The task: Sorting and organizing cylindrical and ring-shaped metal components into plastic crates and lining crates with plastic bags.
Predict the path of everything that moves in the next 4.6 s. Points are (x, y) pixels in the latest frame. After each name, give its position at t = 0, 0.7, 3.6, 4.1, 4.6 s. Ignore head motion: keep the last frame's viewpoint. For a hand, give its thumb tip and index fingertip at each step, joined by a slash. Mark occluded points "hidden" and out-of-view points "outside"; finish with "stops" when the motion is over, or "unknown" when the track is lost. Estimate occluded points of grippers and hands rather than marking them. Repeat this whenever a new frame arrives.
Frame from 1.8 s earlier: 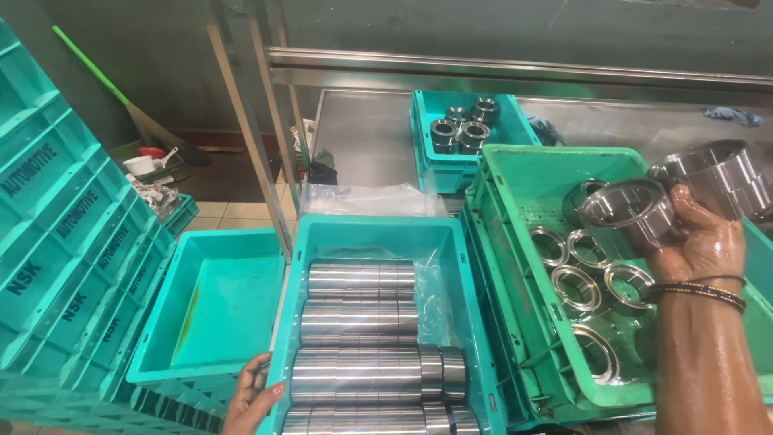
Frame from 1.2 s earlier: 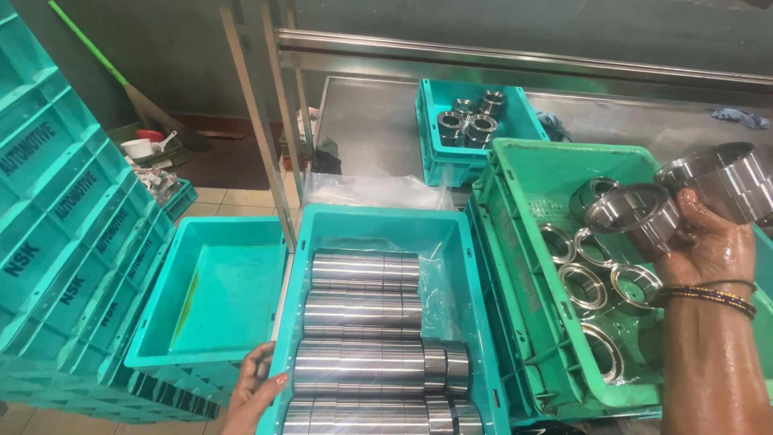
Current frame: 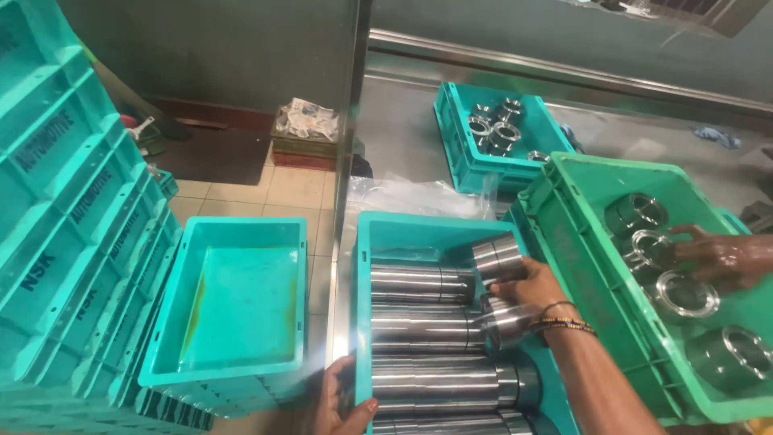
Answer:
bunch of shiny steel rings: hidden hidden (597, 258) (710, 237) outside
right hand: (495, 290)/(497, 269) (481, 282)/(489, 266) (603, 289)/(595, 266) (711, 257)/(703, 239) outside

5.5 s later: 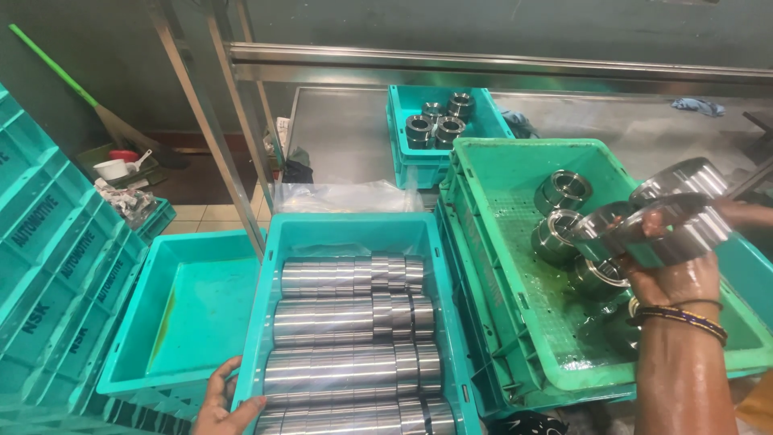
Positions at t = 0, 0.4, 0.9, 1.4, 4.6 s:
bunch of shiny steel rings: (658, 217) (592, 230) (615, 230) (638, 234) (358, 235)
left hand: (260, 398)/(239, 360) (265, 399)/(244, 362) (267, 400)/(245, 360) (275, 394)/(256, 352) (340, 362)/(353, 357)
right hand: (653, 217)/(673, 203) (602, 248)/(613, 214) (623, 237)/(622, 212) (640, 233)/(652, 219) (393, 235)/(384, 225)

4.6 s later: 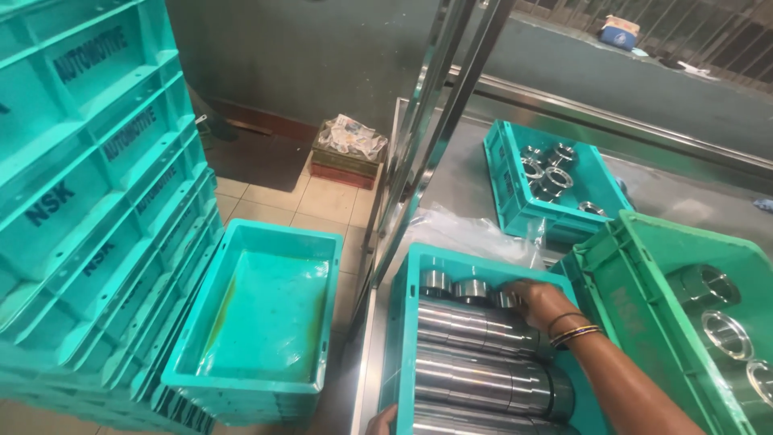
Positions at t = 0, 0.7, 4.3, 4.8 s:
teal crate with rows of steel rings: (483, 356) (483, 356) outside hidden
left hand: (398, 414)/(410, 410) outside unknown
right hand: (518, 303)/(509, 289) outside unknown

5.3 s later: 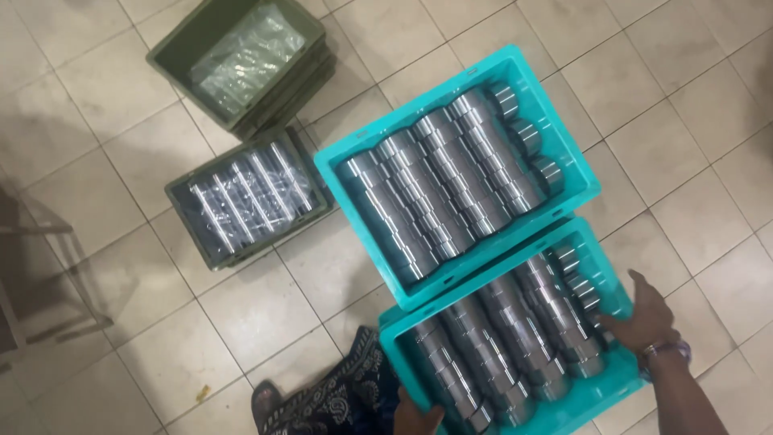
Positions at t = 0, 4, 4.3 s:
left hand: (440, 419)/(411, 393) outside outside
right hand: (599, 318)/(631, 272) outside outside

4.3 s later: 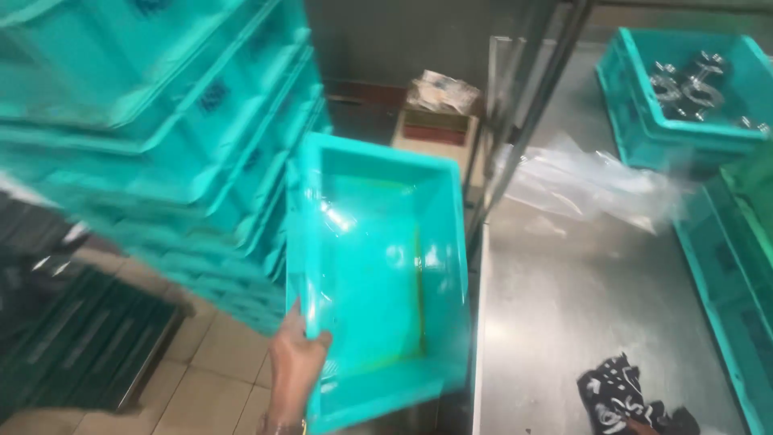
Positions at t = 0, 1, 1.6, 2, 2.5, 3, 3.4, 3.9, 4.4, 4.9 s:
empty teal crate with oil streak: (377, 278) (662, 395) (655, 392) (642, 404) (635, 400) (653, 397) (658, 395) (646, 386) (652, 388) (698, 405)
black cloth with white pattern: (622, 396) (556, 226) outside (575, 221) (651, 374) (668, 311) (645, 318) (524, 407) outside outside
left hand: (324, 335)/(319, 314) outside outside outside outside/(496, 432) outside/(507, 434) outside outside/(488, 433) outside/(491, 427) outside
right hand: (678, 424)/(676, 400) (548, 225)/(563, 206) outside (569, 269)/(574, 213) (663, 409)/(664, 402) (659, 318)/(689, 293) (678, 325)/(689, 295) (504, 410)/(485, 375) outside outside

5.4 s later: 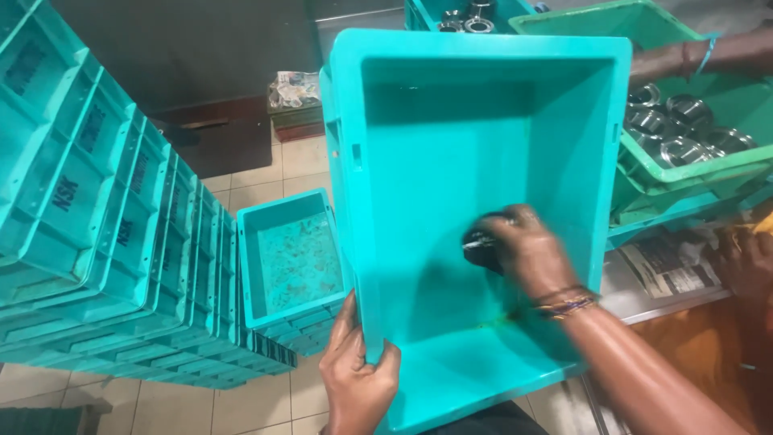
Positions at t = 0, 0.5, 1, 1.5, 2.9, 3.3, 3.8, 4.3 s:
empty teal crate with oil streak: (469, 227) (480, 217) (487, 205) (485, 215) (482, 235) (488, 223) (464, 216) (451, 230)
black cloth with white pattern: (488, 242) (521, 282) (533, 252) (497, 288) (523, 118) (436, 122) (510, 288) (555, 369)
left hand: (387, 339)/(385, 310) (397, 328)/(390, 304) (397, 323)/(395, 299) (396, 332)/(389, 307) (393, 335)/(395, 305) (401, 335)/(401, 305) (385, 326)/(382, 299) (372, 322)/(376, 295)
right hand: (503, 253)/(481, 240) (503, 316)/(498, 312) (544, 267)/(530, 254) (499, 305)/(499, 303) (510, 141)/(509, 117) (397, 136)/(402, 110) (485, 320)/(477, 312) (538, 361)/(522, 339)

